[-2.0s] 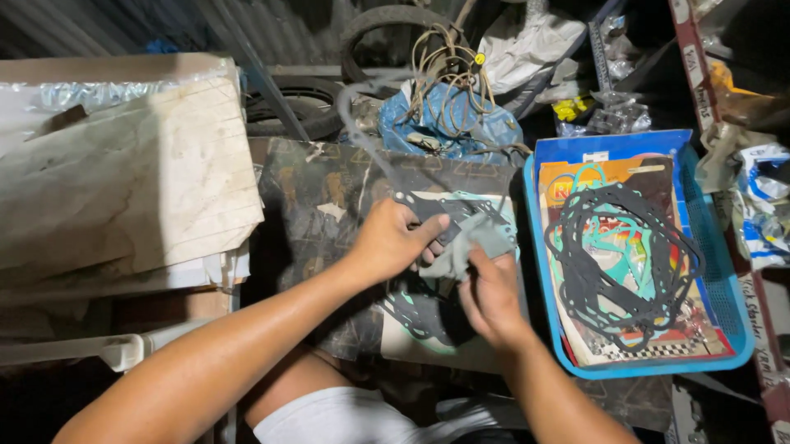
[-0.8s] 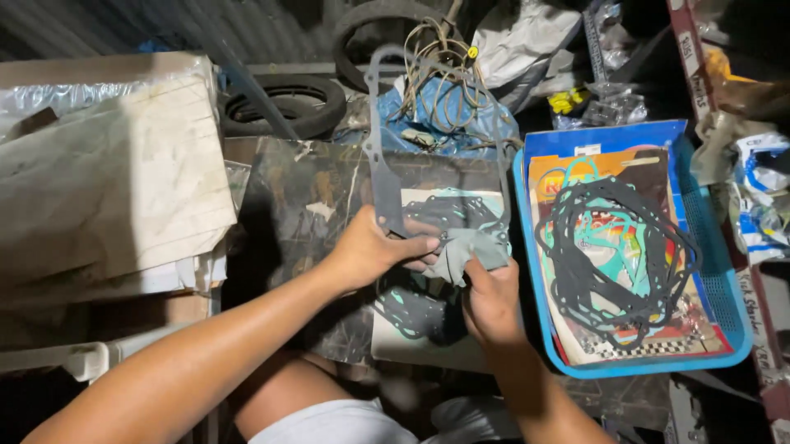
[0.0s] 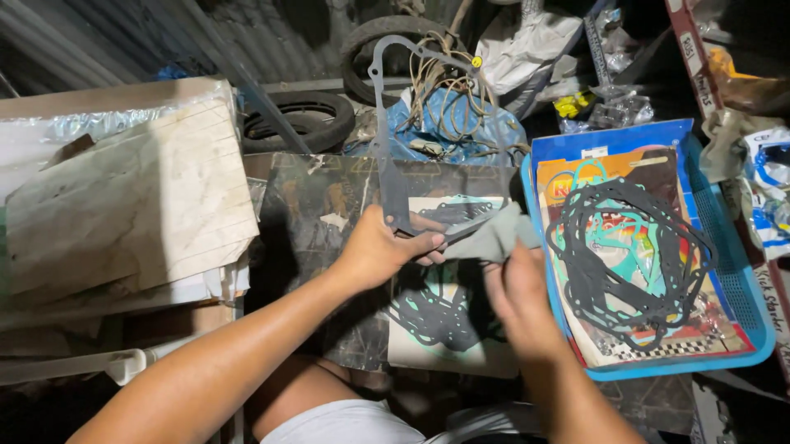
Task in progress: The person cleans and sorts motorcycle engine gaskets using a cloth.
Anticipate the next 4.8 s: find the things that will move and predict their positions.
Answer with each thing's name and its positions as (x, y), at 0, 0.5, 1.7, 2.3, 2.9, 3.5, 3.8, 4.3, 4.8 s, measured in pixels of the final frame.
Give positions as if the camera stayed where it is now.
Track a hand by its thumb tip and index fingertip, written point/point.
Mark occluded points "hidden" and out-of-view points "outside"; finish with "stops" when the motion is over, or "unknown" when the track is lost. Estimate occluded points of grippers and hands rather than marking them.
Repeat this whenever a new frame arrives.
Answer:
large dark gray engine gasket: (442, 142) (435, 132) (466, 137) (441, 160) (440, 168) (461, 143) (486, 170) (474, 175) (457, 185)
gray-green cleaning cloth: (494, 237) (485, 240) (472, 241) (482, 231) (511, 226) (460, 247) (460, 250) (450, 254) (446, 257)
left hand: (440, 239)/(444, 234) (439, 232)/(441, 228) (438, 239)/(442, 229) (431, 236)/(437, 231) (428, 237)/(436, 233) (423, 233)/(427, 222) (442, 234)/(442, 223) (429, 215)/(430, 222) (428, 213)/(425, 224)
right hand: (497, 233)/(490, 219) (494, 232)/(482, 222) (480, 235)/(470, 222) (512, 212)/(498, 212) (538, 221)/(508, 201) (484, 240)/(471, 231) (471, 235)/(463, 224) (459, 238)/(450, 229) (456, 237)/(449, 229)

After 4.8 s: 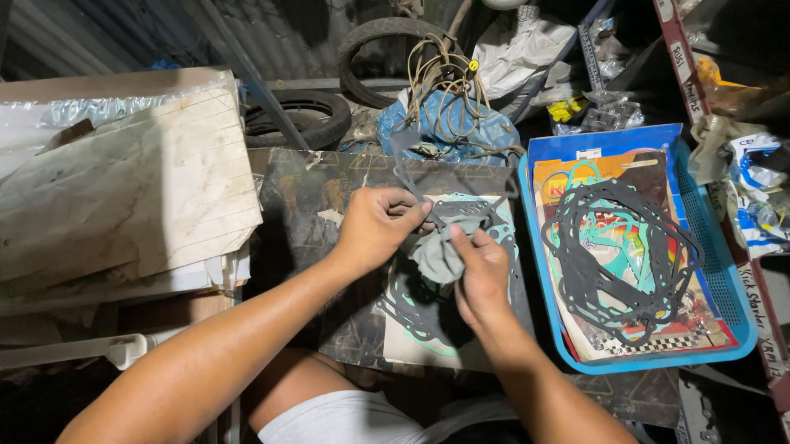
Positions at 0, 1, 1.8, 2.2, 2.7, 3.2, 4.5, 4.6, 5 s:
large dark gray engine gasket: (457, 179) (461, 172) (465, 181) (466, 183) (469, 182) (471, 183) (465, 170) (461, 170) (450, 226)
gray-green cleaning cloth: (444, 250) (476, 228) (476, 234) (479, 233) (481, 232) (479, 231) (447, 235) (460, 230) (562, 193)
left hand: (428, 205)/(425, 217) (426, 204)/(425, 213) (401, 179)/(405, 177) (406, 181)/(412, 180) (404, 178)/(414, 180) (413, 186)/(421, 186) (417, 189)/(422, 186) (411, 182)/(415, 179) (379, 220)/(393, 209)
right hand: (455, 230)/(448, 223) (509, 213)/(494, 205) (499, 216)/(485, 209) (504, 215)/(492, 207) (507, 214)/(495, 207) (508, 214)/(494, 205) (478, 221)/(466, 215) (500, 219)/(487, 214) (543, 204)/(548, 201)

